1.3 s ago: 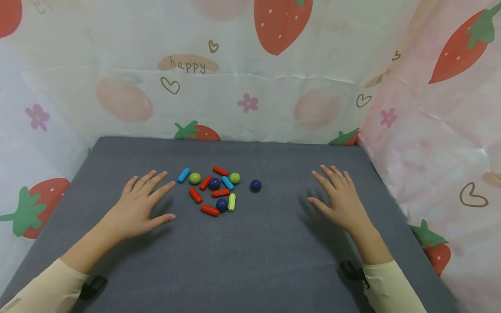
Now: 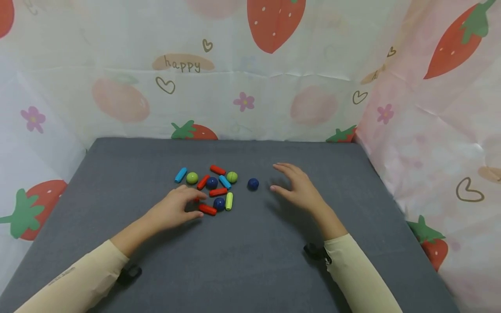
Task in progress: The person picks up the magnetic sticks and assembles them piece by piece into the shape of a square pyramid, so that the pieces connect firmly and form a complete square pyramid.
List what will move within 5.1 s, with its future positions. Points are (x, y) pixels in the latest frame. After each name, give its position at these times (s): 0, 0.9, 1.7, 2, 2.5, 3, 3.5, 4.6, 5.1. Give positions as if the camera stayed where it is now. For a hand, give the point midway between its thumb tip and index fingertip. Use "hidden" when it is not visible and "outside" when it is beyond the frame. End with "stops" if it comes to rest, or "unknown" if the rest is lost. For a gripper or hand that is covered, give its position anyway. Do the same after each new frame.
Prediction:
red magnetic stick: (207, 210) (207, 210) (212, 213) (221, 211) (235, 202) (240, 194) (244, 194) (248, 196) (250, 198)
dark blue ball: (253, 184) (253, 184) (253, 184) (253, 184) (253, 185) (256, 186) (261, 194) (262, 197) (264, 198)
left hand: (206, 204) (209, 208) (213, 211) (222, 209) (236, 201) (240, 194) (243, 193) (246, 194) (232, 192)
right hand: (268, 176) (254, 178) (250, 180) (250, 181) (249, 181) (251, 183) (256, 190) (256, 193) (258, 194)

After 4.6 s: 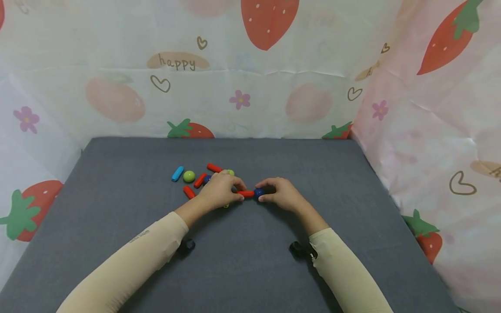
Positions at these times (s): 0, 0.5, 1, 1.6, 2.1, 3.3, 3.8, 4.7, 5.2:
red magnetic stick: (245, 194) (247, 196) (254, 198) (263, 200) stops
dark blue ball: (259, 194) (261, 196) (268, 199) (278, 199) (278, 200) (278, 199) (277, 200) hidden hidden
dark blue ball: hidden hidden (218, 200) (217, 201) (217, 199) (246, 197) (248, 199) stops
left hand: (243, 191) (229, 190) (219, 197) (219, 200) (219, 196) (246, 195) stops
right hand: (253, 190) (255, 192) (262, 194) (270, 196) (270, 196) (271, 195) (270, 195) (256, 196) (256, 198)

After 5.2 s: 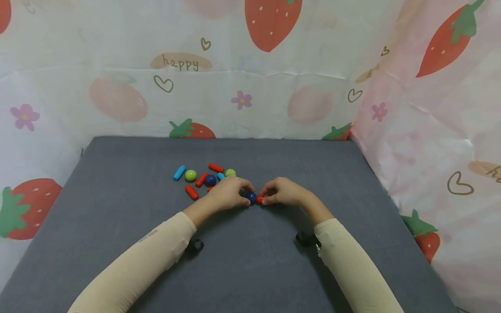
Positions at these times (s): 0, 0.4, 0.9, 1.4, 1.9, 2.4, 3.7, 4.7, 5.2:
dark blue ball: hidden hidden (281, 209) (281, 211) (282, 214) (278, 217) (275, 218) stops
dark blue ball: (251, 198) (254, 195) (259, 193) (263, 192) stops
yellow-green magnetic stick: (228, 198) (228, 198) (228, 198) (228, 198) (229, 195) (232, 197) (253, 191) stops
left hand: (250, 194) (240, 191) (218, 188) (225, 195) (230, 197) (231, 196) (251, 190) stops
right hand: (257, 198) (259, 196) (263, 197) (266, 197) (267, 198) (268, 200) (267, 200) (266, 200) (268, 192)

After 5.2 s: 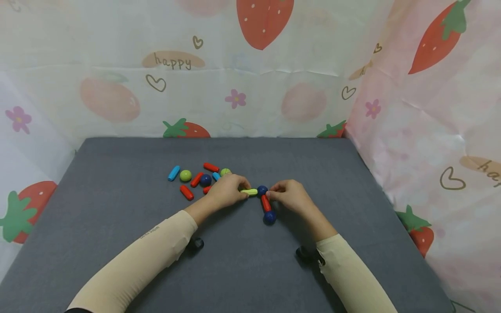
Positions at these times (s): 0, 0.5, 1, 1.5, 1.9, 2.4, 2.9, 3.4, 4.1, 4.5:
lime green ball: (225, 173) (225, 173) (225, 173) (225, 173) (225, 173) (226, 173) (229, 175) (236, 186) (238, 191) (238, 192)
left hand: (248, 190) (248, 191) (248, 189) (237, 172) (229, 168) (227, 171) (231, 174) (236, 185) (238, 190) (239, 190)

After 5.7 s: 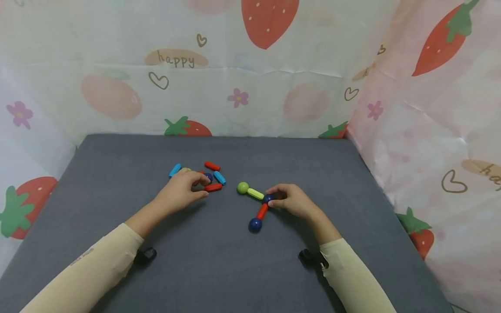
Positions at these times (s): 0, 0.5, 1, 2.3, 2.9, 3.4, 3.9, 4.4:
dark blue ball: (255, 225) (253, 225) (252, 225) (245, 224) (244, 224) (243, 223) (241, 223) (240, 222)
dark blue ball: (268, 199) (269, 201) (269, 202) (270, 207) (270, 209) stops
lime green ball: (243, 188) (245, 187) (246, 187) (252, 187) stops
red magnetic stick: (189, 190) (189, 190) (190, 193) (230, 187) (240, 190) (244, 190) stops
left hand: (209, 188) (186, 188) (190, 189) (227, 188) (236, 190) stops
right hand: (263, 196) (264, 197) (264, 198) (265, 203) (265, 205) (266, 205) (265, 206) (264, 188)

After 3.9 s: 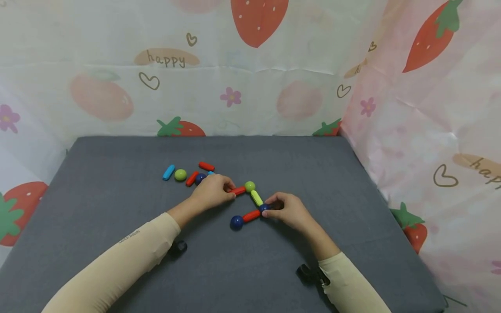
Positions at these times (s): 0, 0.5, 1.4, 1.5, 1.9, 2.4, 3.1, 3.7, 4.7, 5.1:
lime green ball: (180, 175) (180, 175) (180, 175) (180, 175) (180, 175) (180, 175) (180, 175) (180, 175) (182, 174) (194, 174)
left hand: (234, 191) (234, 190) (234, 190) (234, 190) (227, 186) (205, 172) (174, 164) (180, 170) (185, 172) (196, 173)
right hand: (260, 205) (259, 187) (247, 186) stops

